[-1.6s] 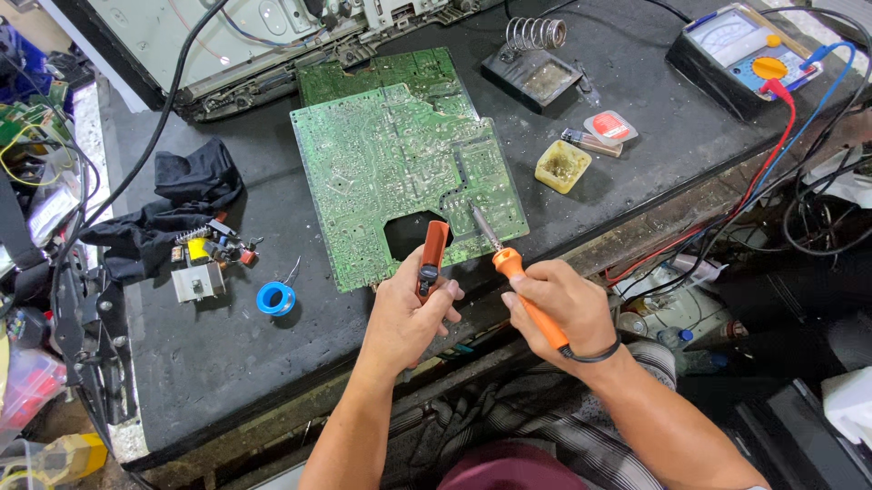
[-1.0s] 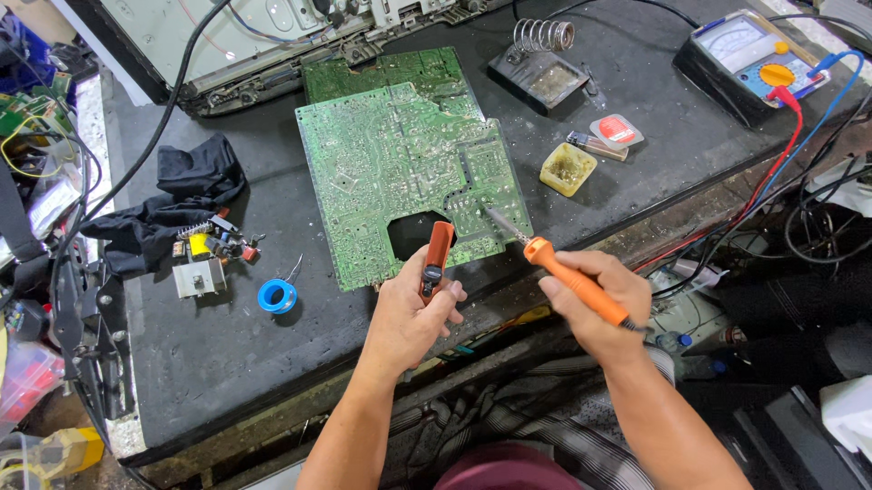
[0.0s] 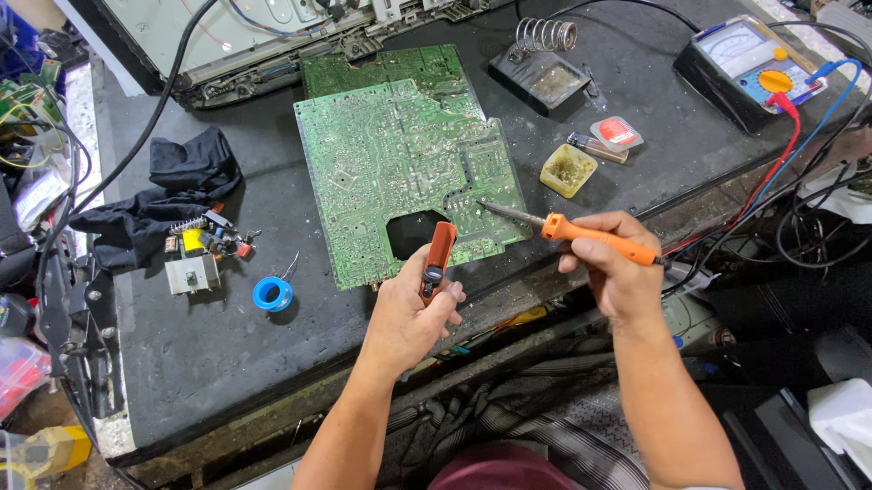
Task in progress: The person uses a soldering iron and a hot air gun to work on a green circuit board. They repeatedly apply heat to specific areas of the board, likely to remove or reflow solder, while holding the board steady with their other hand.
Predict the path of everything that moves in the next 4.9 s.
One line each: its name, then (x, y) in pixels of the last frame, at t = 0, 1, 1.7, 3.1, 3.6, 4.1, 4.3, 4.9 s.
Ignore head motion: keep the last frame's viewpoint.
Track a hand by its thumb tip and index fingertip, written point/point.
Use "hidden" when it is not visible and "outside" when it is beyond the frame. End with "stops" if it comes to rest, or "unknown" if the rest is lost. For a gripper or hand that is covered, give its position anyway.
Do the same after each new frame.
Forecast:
orange soldering iron: (572, 233) (565, 257) (551, 269) (516, 281) stops
right hand: (577, 244)/(579, 225) (556, 272)/(562, 251) (544, 282)/(546, 266) (503, 293)/(507, 289) (501, 293)/(507, 290) (501, 297)/(505, 293) (502, 295)/(506, 291) (506, 294)/(508, 284)

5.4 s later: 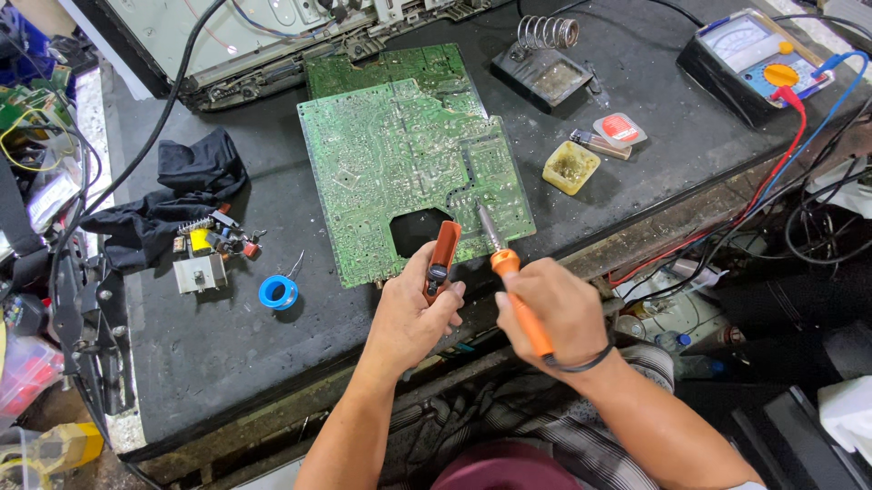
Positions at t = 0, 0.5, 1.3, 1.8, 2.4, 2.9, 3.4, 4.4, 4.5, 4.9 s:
orange soldering iron: (514, 280) (517, 283) (519, 280) (519, 279) (520, 280) (602, 255) (566, 235) stops
red and black desoldering pump: (439, 269) (419, 265) (453, 115) (460, 112) (475, 115) (428, 214) (421, 254) (409, 153) stops
left hand: (459, 287)/(447, 245) (442, 272)/(445, 241) (475, 121)/(473, 95) (479, 119)/(479, 94) (492, 124)/(498, 105) (437, 230)/(472, 224) (409, 233)/(439, 227) (421, 147)/(418, 127) stops
right hand: (500, 295)/(509, 292) (504, 294)/(508, 288) (508, 295)/(512, 283) (508, 291)/(517, 284) (503, 297)/(515, 285) (605, 265)/(611, 248) (573, 241)/(576, 230) stops

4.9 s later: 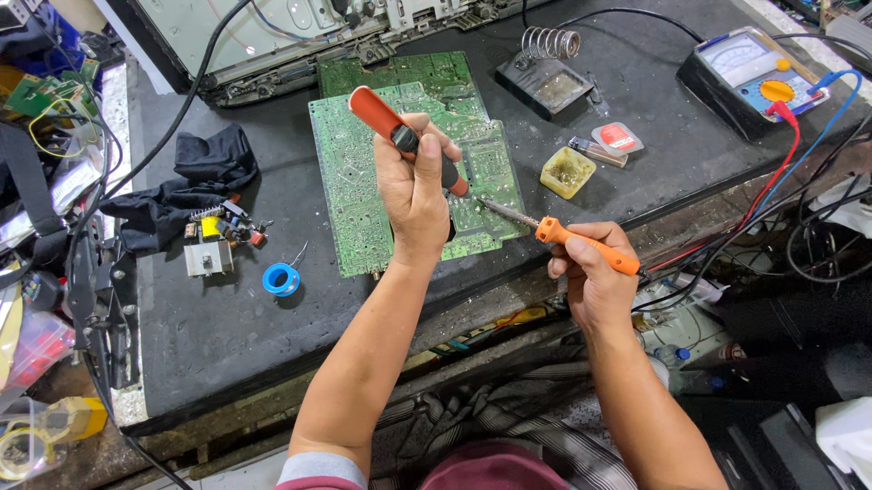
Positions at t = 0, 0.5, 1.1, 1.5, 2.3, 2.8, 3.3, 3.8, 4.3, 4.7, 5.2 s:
orange soldering iron: (564, 237) (559, 240) (562, 232) (562, 231) (570, 241) (562, 241) (559, 239) (559, 237) (600, 265) (573, 259) (531, 225)
red and black desoldering pump: (413, 146) (411, 147) (416, 144) (420, 144) (385, 221) (403, 226) (416, 160) (422, 156) (442, 211) (279, 215) (339, 255)
light green circuit board: (373, 181) (373, 181) (373, 181) (373, 181) (373, 181) (373, 181) (373, 181) (373, 181) (373, 181) (373, 181) (416, 181)
left hand: (428, 140)/(424, 121) (427, 142)/(423, 123) (431, 139)/(429, 121) (437, 142)/(434, 122) (325, 228)/(425, 245) (388, 205)/(423, 202) (432, 159)/(435, 142) (439, 155)/(439, 137) (479, 204)/(483, 180) (294, 240)/(266, 197) (436, 303)/(441, 266)
right hand: (571, 239)/(573, 231) (562, 245)/(570, 237) (561, 238)/(572, 228) (561, 238)/(571, 226) (578, 246)/(582, 236) (570, 244)/(573, 235) (565, 242)/(569, 234) (560, 246)/(569, 230) (597, 277)/(617, 261) (566, 270)/(588, 247) (509, 250)/(516, 224)

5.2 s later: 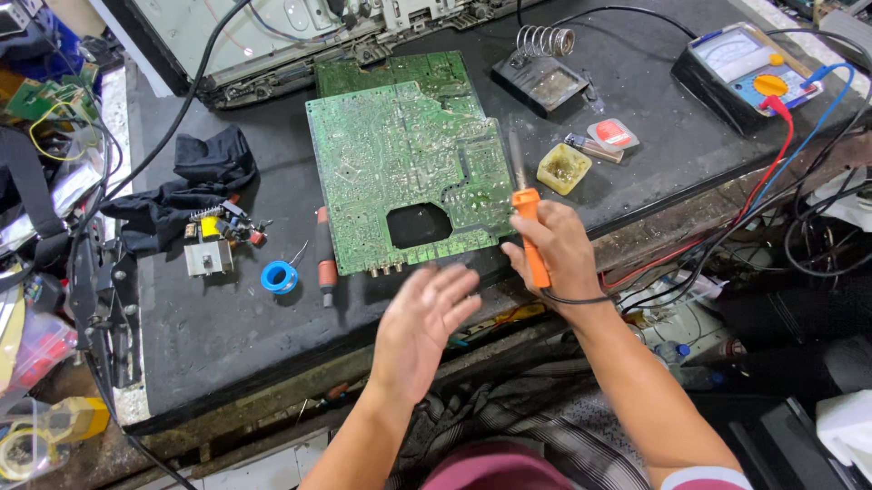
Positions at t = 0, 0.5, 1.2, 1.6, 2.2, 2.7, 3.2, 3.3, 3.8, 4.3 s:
orange soldering iron: (527, 218) (536, 162) (540, 167) (530, 207) (535, 217) (535, 222) (553, 208) (542, 213) (515, 228) (512, 228)
light green circuit board: (411, 173) (407, 134) (407, 138) (413, 156) (424, 149) (425, 147) (439, 169) (438, 167) (427, 146) (433, 138)
left hand: (434, 295)/(439, 260) (451, 217)/(436, 189) (464, 169)/(469, 168) (456, 201)/(470, 190) (442, 200)/(441, 199) (447, 222)/(447, 195) (459, 224)/(471, 210) (486, 266)/(479, 207) (427, 203)/(425, 194) (427, 183)/(422, 179)
right hand: (505, 243)/(512, 216) (512, 193)/(524, 166) (507, 201)/(528, 173) (498, 233)/(516, 210) (512, 240)/(523, 220) (511, 245)/(522, 227) (528, 229)/(538, 209) (518, 233)/(529, 216) (494, 247)/(498, 233) (490, 247)/(497, 230)

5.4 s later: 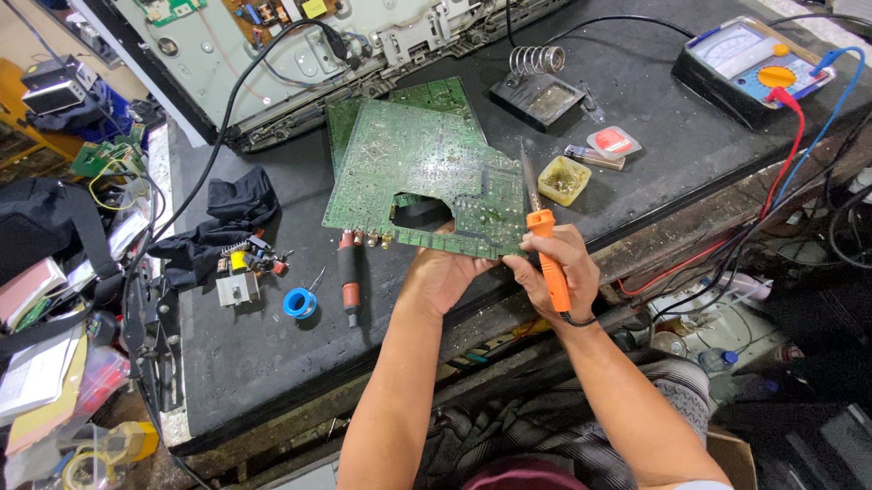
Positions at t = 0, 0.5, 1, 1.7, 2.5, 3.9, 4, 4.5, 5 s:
orange soldering iron: (542, 231) (548, 225) (561, 203) (593, 136) (540, 243) (566, 291) stops
red and black desoldering pump: (349, 267) (349, 267) (349, 267) (349, 267) (349, 267) (349, 267) (349, 267) (349, 267) (309, 265)
light green circuit board: (426, 177) (427, 179) (425, 167) (469, 120) (431, 191) (431, 190) (431, 190) (439, 191) (440, 190)
left hand: (470, 218)/(476, 220) (470, 217)/(469, 221) (350, 272)/(345, 265) (330, 276)/(311, 258) (357, 276)/(345, 255) (336, 296)/(314, 274) (381, 291)/(345, 262) (423, 282)/(367, 253) (319, 294)/(299, 280)
right hand: (507, 255)/(528, 239) (511, 245)/(536, 228) (521, 230)/(555, 212) (562, 155)/(598, 128) (523, 261)/(528, 246) (564, 302)/(574, 281) (563, 304)/(575, 282) (568, 302)/(582, 283) (569, 304)/(582, 284)

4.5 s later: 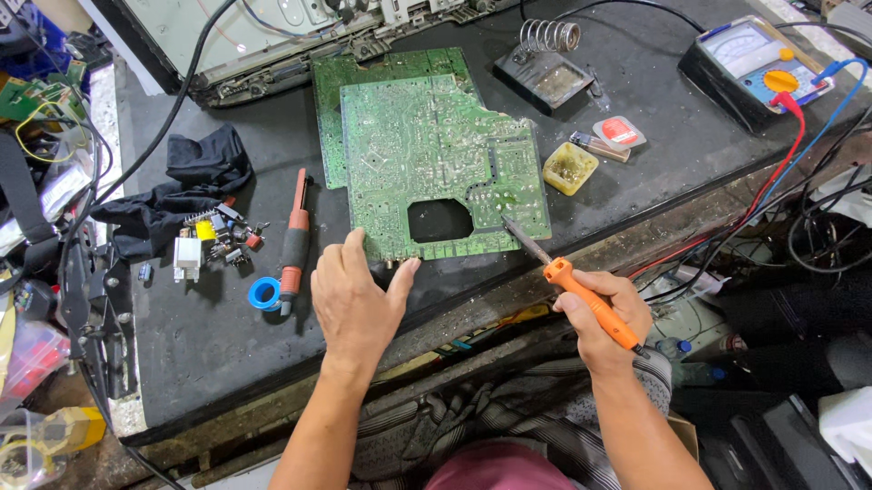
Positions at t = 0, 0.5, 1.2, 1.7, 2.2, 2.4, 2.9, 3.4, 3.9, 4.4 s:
left hand: (417, 265)/(358, 230) (300, 272)/(278, 255) (293, 274)/(276, 266) (310, 283)/(274, 264) (390, 276)/(336, 234) (407, 264)/(341, 216) stops
right hand: (568, 293)/(583, 275) (567, 296)/(581, 276) (568, 295)/(584, 276) (572, 293)/(584, 270) (582, 285)/(586, 266) (583, 282)/(586, 264) (571, 294)/(579, 276) (577, 289)/(583, 273) (584, 285)/(588, 268) (585, 280)/(587, 262)

